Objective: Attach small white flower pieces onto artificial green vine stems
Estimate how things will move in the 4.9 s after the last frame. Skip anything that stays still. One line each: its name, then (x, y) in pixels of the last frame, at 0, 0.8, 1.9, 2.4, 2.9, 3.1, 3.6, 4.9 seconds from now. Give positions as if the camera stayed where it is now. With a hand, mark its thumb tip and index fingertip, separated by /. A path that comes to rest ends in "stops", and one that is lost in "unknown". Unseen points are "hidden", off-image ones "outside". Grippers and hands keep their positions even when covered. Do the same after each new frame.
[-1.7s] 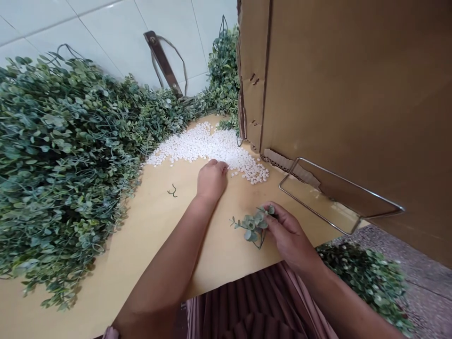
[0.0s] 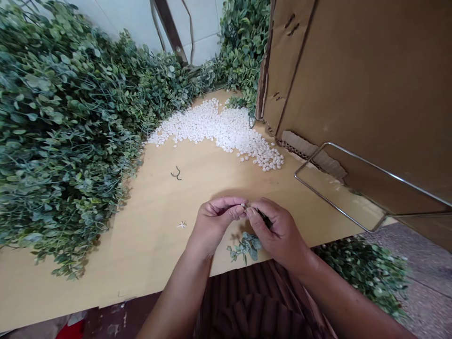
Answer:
artificial green leaf sprig: (249, 238) (249, 236) (249, 238) (255, 219) (256, 223) (261, 222) (266, 215) (266, 225)
small white flower piece: (244, 205) (246, 205) (249, 207) (250, 205) (252, 207) (256, 207) (267, 196) (265, 207)
left hand: (249, 208)/(245, 203) (251, 209)/(245, 204) (255, 211)/(250, 207) (239, 230)/(242, 222) (248, 214)/(245, 206) (255, 213)/(249, 201) (242, 160)/(247, 158) (258, 210)/(248, 203)
right hand: (249, 210)/(247, 224) (251, 210)/(255, 226) (250, 210)/(253, 226) (247, 210)/(250, 211) (248, 218)/(248, 224) (249, 217)/(253, 227) (261, 203)/(258, 209) (257, 211)/(259, 224)

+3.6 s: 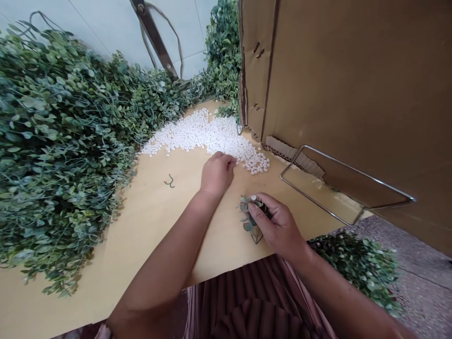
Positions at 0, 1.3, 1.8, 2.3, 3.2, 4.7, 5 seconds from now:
artificial green leaf sprig: (254, 216) (252, 225) (254, 224) (254, 224) (248, 225) (252, 225) (252, 226)
small white flower piece: (254, 198) (252, 208) (254, 209) (255, 208) (249, 210) (255, 208) (255, 208)
left hand: (232, 165)/(237, 163) (244, 211)/(236, 205) (245, 211)/(242, 206) (246, 211)/(241, 206) (241, 209)/(240, 210) (247, 211)/(244, 205) (246, 210)/(244, 204)
right hand: (248, 204)/(246, 210) (245, 212)/(247, 224) (249, 211)/(249, 222) (249, 212)/(251, 223) (243, 214)/(245, 226) (248, 211)/(253, 223) (249, 211)/(253, 223)

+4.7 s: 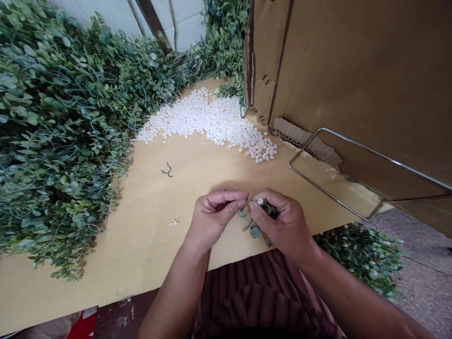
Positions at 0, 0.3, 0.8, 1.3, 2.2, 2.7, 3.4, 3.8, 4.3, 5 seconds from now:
artificial green leaf sprig: (256, 219) (256, 220) (256, 220) (254, 219) (256, 211) (269, 207) (272, 208) (270, 211) stops
small white flower piece: (260, 201) (260, 201) (260, 200) (256, 201) (257, 201) (272, 192) (274, 195) (269, 200) stops
small white flower piece: (246, 199) (247, 199) (248, 200) (247, 202) (243, 202) (260, 190) (260, 192) (256, 199) stops
small white flower piece: hidden hidden hidden hidden hidden hidden (244, 188) (250, 202) (248, 199) (246, 197)
left hand: (251, 204)/(248, 197) (250, 203)/(248, 196) (250, 204)/(250, 199) (254, 203)/(252, 200) (249, 206)/(242, 199) (231, 151)/(232, 146) (249, 184)/(245, 181) (257, 204)/(252, 197) (253, 202)/(248, 197) (254, 203)/(244, 191)
right hand: (252, 203)/(257, 217) (253, 204)/(257, 217) (253, 204)/(257, 217) (252, 204)/(253, 215) (247, 207)/(245, 210) (260, 195)/(256, 203) (259, 197)/(253, 207) (257, 203)/(253, 217) (256, 204)/(255, 217) (257, 203)/(260, 216)

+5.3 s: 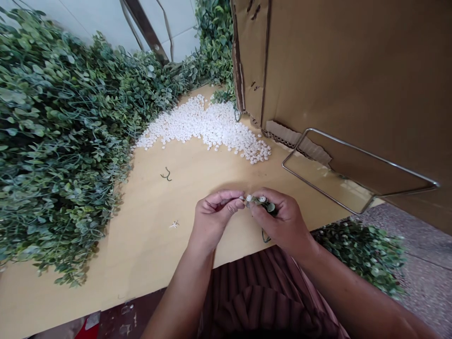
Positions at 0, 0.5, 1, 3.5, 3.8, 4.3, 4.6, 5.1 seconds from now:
artificial green leaf sprig: hidden hidden hidden (135, 171) (209, 209) (267, 195) (278, 201) (272, 201)
artificial green leaf sprig: hidden hidden hidden hidden (201, 176) (229, 186) (221, 241) (221, 241)
artificial green leaf sprig: hidden hidden hidden (84, 153) (145, 179) (150, 178) stops
left hand: (248, 202)/(242, 195) (249, 204)/(243, 199) (247, 201)/(241, 196) (126, 176)/(128, 171) (204, 206)/(208, 199) (184, 183)/(181, 167) (186, 175)/(186, 162) (214, 150)/(217, 152)
right hand: (251, 202)/(252, 213) (251, 205)/(249, 214) (249, 203)/(246, 209) (263, 238)/(254, 220) (214, 207)/(194, 191) (265, 169)/(260, 170) (274, 172)/(273, 162) (267, 166)/(262, 176)

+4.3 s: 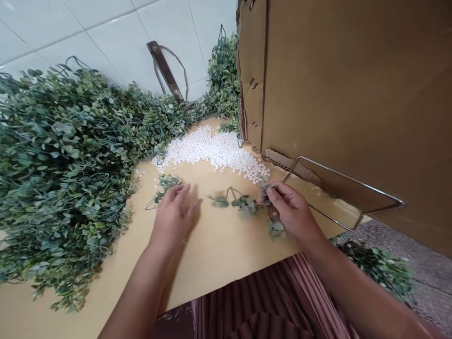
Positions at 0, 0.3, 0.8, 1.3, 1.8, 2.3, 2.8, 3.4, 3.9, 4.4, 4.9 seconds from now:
artificial green leaf sprig: (270, 211) (280, 217) (275, 216) (257, 243) (249, 245) (249, 243) (248, 242) (248, 240) (248, 242) stops
artificial green leaf sprig: (237, 202) (231, 252) stops
left hand: (195, 200)/(192, 186) (198, 193)/(197, 182) (222, 172)/(223, 173) (244, 208)/(239, 199) (237, 210)/(236, 207) (237, 208)/(236, 207) (236, 209)/(234, 205) (239, 212)/(236, 208) (239, 213)/(235, 208) (238, 209)/(235, 206) (240, 213)/(235, 210)
right hand: (267, 188)/(263, 189) (275, 191)/(274, 183) (269, 186)/(265, 194) (245, 209)/(252, 224) (240, 217)/(241, 226) (240, 214)/(241, 224) (241, 214)/(240, 224) (241, 215)/(242, 226) (241, 216)/(241, 225) (241, 215)/(239, 223) (239, 217)/(237, 226)

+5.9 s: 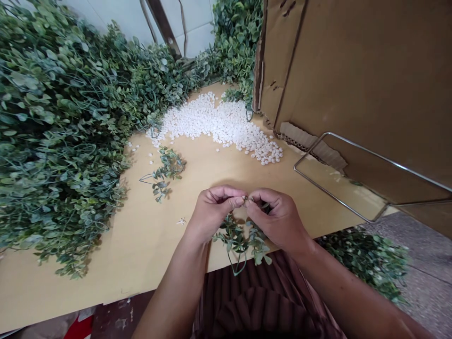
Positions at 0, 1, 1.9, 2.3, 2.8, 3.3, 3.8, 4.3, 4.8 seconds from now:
artificial green leaf sprig: (258, 234) (261, 237) (260, 232) (259, 236) (257, 231) (257, 231) (256, 233) (257, 233) (265, 222)
artificial green leaf sprig: (232, 240) (232, 240) (212, 203) (191, 181) stops
small white flower piece: (244, 198) (246, 197) (246, 187) (243, 194) (244, 193) (243, 194) (244, 197) (245, 197) (267, 173)
left hand: (251, 200)/(244, 196) (251, 199)/(244, 194) (217, 224)/(223, 205) (234, 198)/(238, 187) (249, 195)/(242, 191) (247, 196)/(243, 192) (247, 198)/(243, 195) (250, 199)/(245, 196) (262, 234)/(252, 202)
right hand: (249, 202)/(251, 213) (248, 201)/(245, 209) (251, 194)/(247, 199) (247, 197)/(242, 206) (247, 197)/(246, 207) (249, 198)/(243, 204) (247, 201)/(245, 209) (248, 201)/(247, 210) (266, 175)/(261, 182)

